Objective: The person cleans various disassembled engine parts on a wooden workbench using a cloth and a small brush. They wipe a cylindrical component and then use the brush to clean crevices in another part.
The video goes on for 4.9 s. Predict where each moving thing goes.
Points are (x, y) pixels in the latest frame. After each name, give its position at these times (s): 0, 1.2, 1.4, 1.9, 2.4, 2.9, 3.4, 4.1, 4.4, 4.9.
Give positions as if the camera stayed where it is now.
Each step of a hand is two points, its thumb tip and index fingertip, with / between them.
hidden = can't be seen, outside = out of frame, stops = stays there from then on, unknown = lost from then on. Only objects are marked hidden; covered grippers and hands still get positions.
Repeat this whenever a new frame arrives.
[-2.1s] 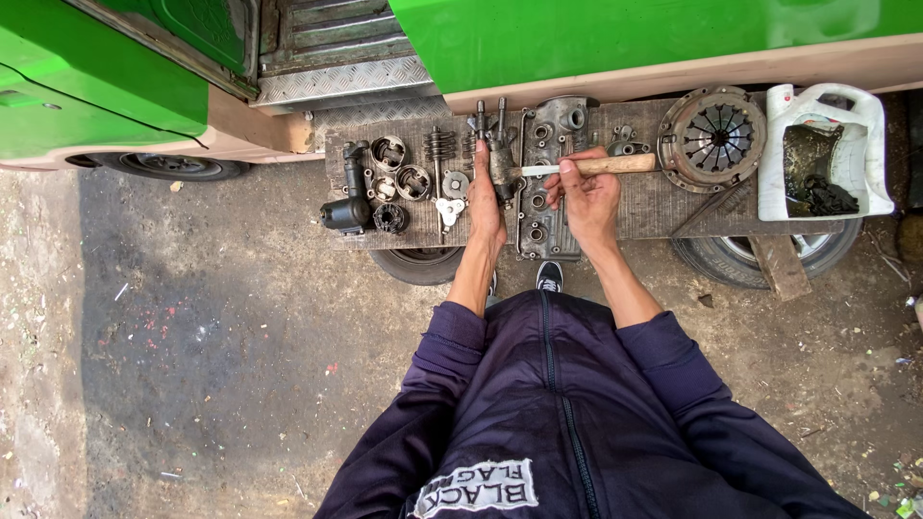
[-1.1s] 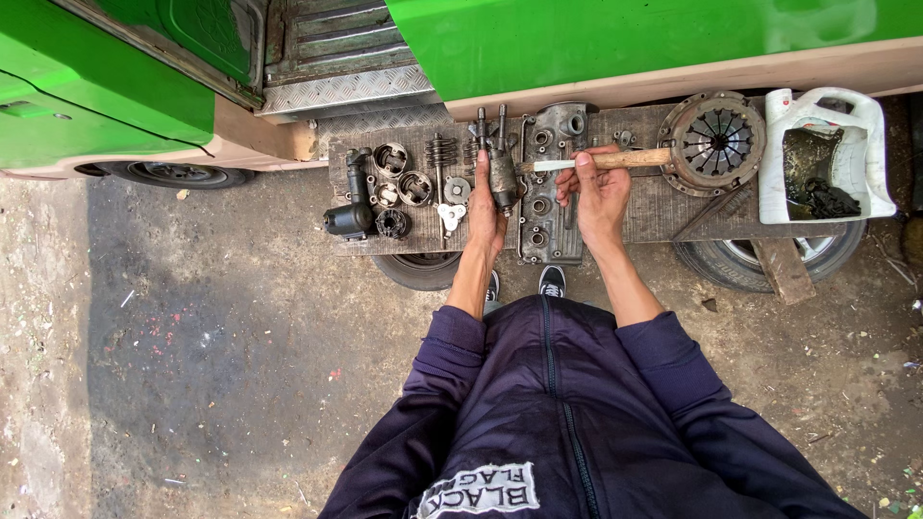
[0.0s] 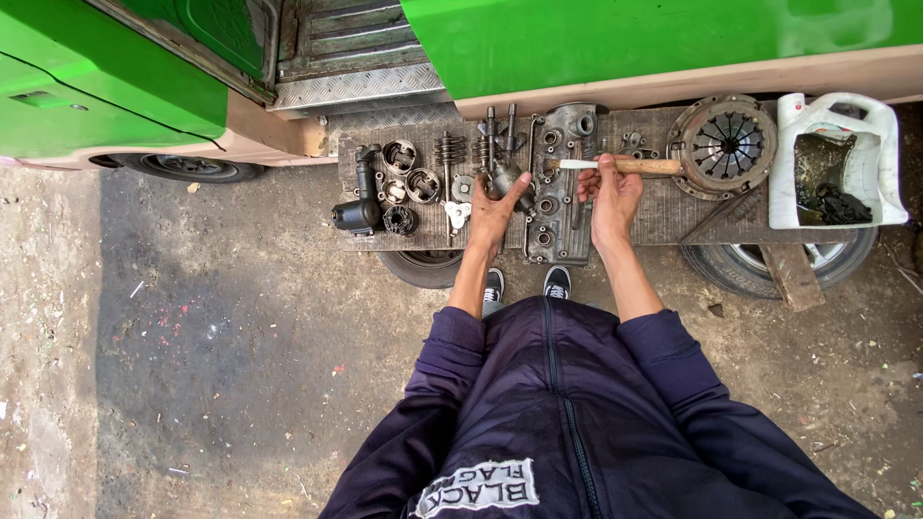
small wooden-handled brush: (611, 166) (613, 170) (602, 178) (603, 175) (604, 185) (603, 169) (596, 167) (614, 142) (611, 141) (604, 129)
cylindrical metal engine part: (508, 182) (519, 174) (522, 177) (523, 174) (517, 170) (513, 166) (515, 170) (522, 172) stops
left hand: (527, 183)/(485, 175) (512, 173)/(524, 175) (512, 172)/(522, 174) (511, 170)/(525, 174) (506, 170)/(518, 167) (504, 169)/(512, 165) (496, 163)/(511, 165) (505, 163)/(528, 169) stops
right hand: (605, 154)/(598, 161) (597, 163)/(594, 165) (588, 162)/(587, 165) (588, 167)/(592, 176) (581, 168)/(586, 178) (584, 155)/(585, 166) (575, 158)/(579, 160) (585, 139)/(578, 144) (581, 136)/(577, 142) (575, 139)/(569, 146)

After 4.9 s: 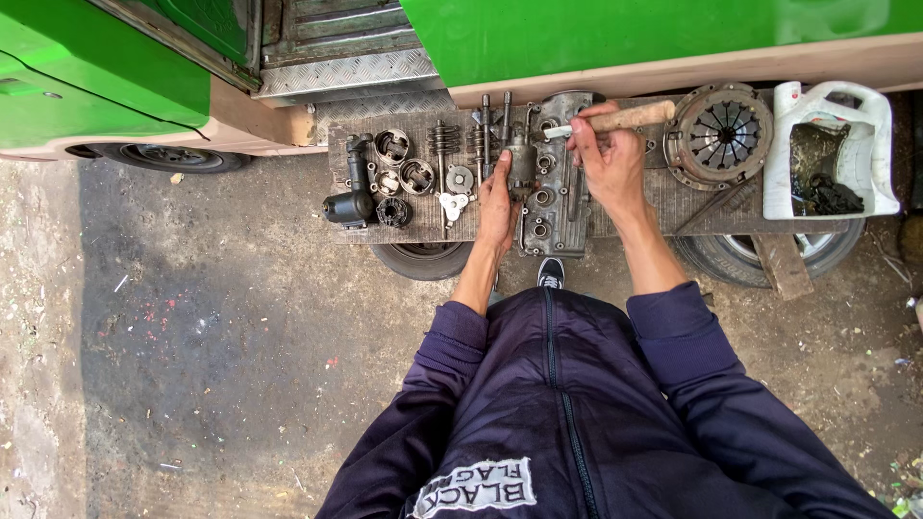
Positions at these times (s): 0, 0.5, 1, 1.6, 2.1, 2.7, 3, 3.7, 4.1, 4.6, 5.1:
small wooden-handled brush: (601, 123) (595, 130) (589, 153) (587, 142) (586, 148) (589, 150) (583, 150) (619, 130) (595, 162) (623, 134) (612, 123)
right hand: (572, 134)/(566, 140) (578, 135)/(573, 138) (572, 139)/(565, 144) (569, 139)/(564, 144) (573, 134)/(563, 142) (576, 138)/(567, 147) (573, 137)/(564, 144) (592, 138)/(581, 146) (584, 143)/(575, 149) (590, 134)/(579, 142) (586, 132)/(573, 142)

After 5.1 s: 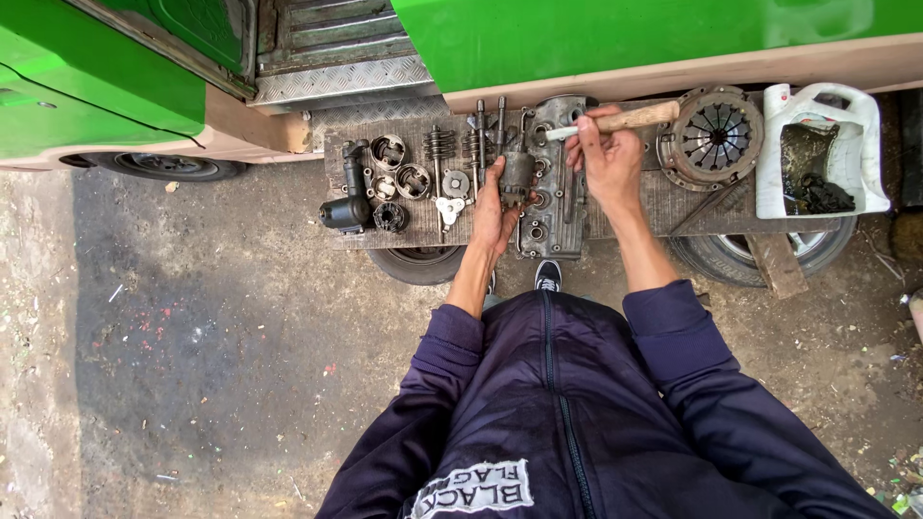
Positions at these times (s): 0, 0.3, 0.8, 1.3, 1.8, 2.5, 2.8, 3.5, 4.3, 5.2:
small wooden-handled brush: (606, 124) (614, 121) (602, 136) (588, 152) (613, 139) (588, 140) (583, 142) (602, 131) (604, 118) (604, 136)
right hand: (580, 133)/(568, 143) (584, 131)/(574, 136) (582, 138)/(571, 145) (572, 143)/(566, 148) (596, 127)/(585, 135) (564, 143)/(558, 150) (562, 146)/(556, 153) (570, 136)/(563, 144) (569, 134)/(562, 141) (577, 135)/(568, 142)

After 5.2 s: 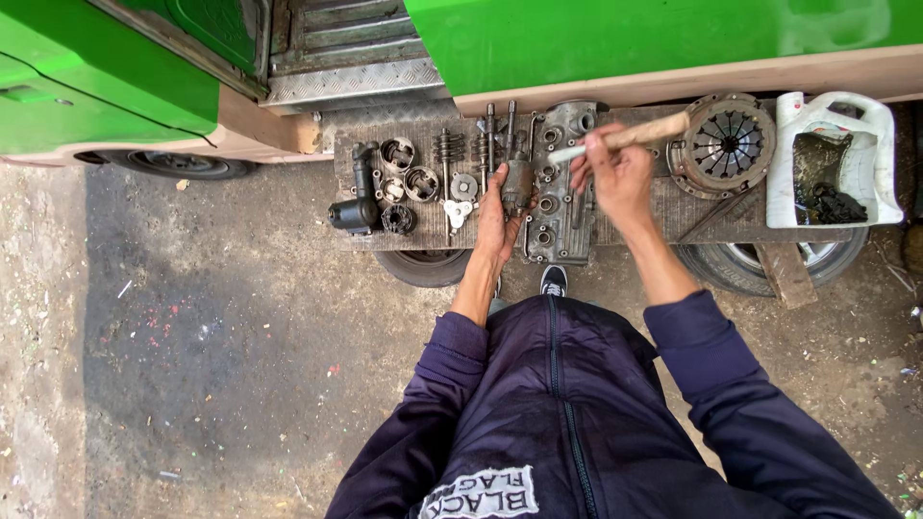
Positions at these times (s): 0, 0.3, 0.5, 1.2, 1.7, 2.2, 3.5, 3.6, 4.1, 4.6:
small wooden-handled brush: (613, 141) (599, 159) (615, 130) (589, 158) (617, 142) (616, 161) (612, 137) (598, 163) (603, 146) (579, 164)
right hand: (586, 140)/(576, 147) (580, 142)/(571, 152) (582, 140)/(574, 146) (577, 142)/(569, 150) (594, 132)/(585, 139) (596, 155)/(585, 162) (580, 149)/(572, 159) (580, 151)/(571, 161) (573, 153)/(565, 160) (565, 160)/(557, 167)

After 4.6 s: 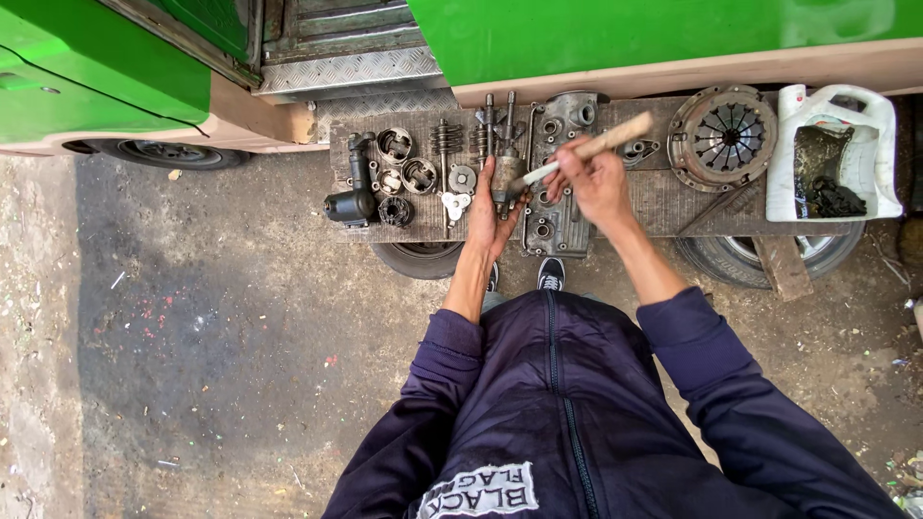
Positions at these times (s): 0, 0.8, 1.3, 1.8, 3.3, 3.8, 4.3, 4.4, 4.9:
small wooden-handled brush: (581, 154) (581, 196) (586, 191) (585, 165) (608, 138) (584, 157) (611, 161) (597, 173) (616, 172)
right hand: (566, 151)/(558, 158) (567, 179)/(562, 183) (567, 173)/(567, 181) (560, 166)/(562, 164) (571, 146)/(568, 152) (559, 163)/(555, 165) (581, 160)/(575, 165) (580, 165)/(574, 168) (598, 166)/(590, 169)

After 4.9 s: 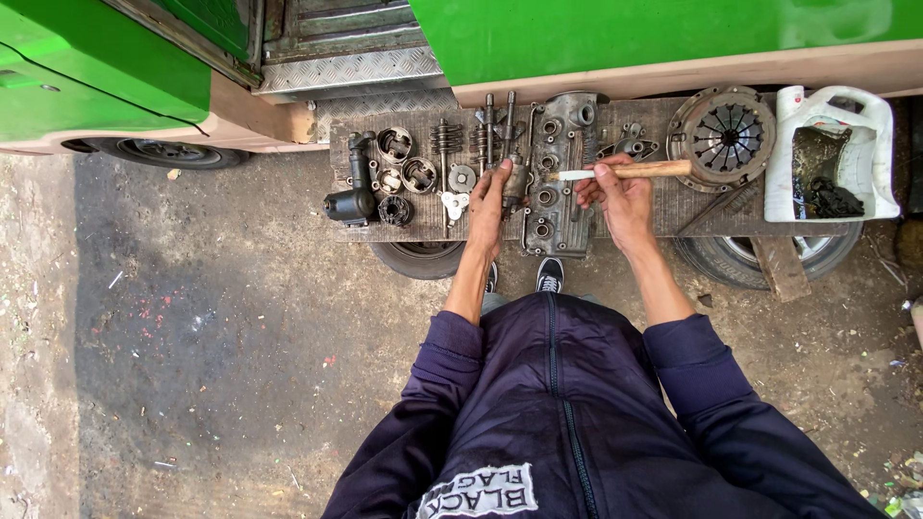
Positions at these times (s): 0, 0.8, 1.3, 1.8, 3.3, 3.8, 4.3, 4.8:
small wooden-handled brush: (617, 172) (612, 150) (581, 175) (593, 158) (604, 138) (623, 113) (584, 141) (606, 142)
left hand: (503, 167)/(508, 167) (494, 166)/(513, 176) (482, 161)/(500, 170) (477, 166)/(503, 162) (493, 165)/(510, 159) stops
right hand: (599, 166)/(591, 169) (576, 155)/(573, 160) (555, 174)/(550, 171) (566, 161)/(563, 161) (572, 137)/(567, 149) (581, 127)/(575, 139) (564, 149)/(560, 158) (582, 141)/(575, 150)

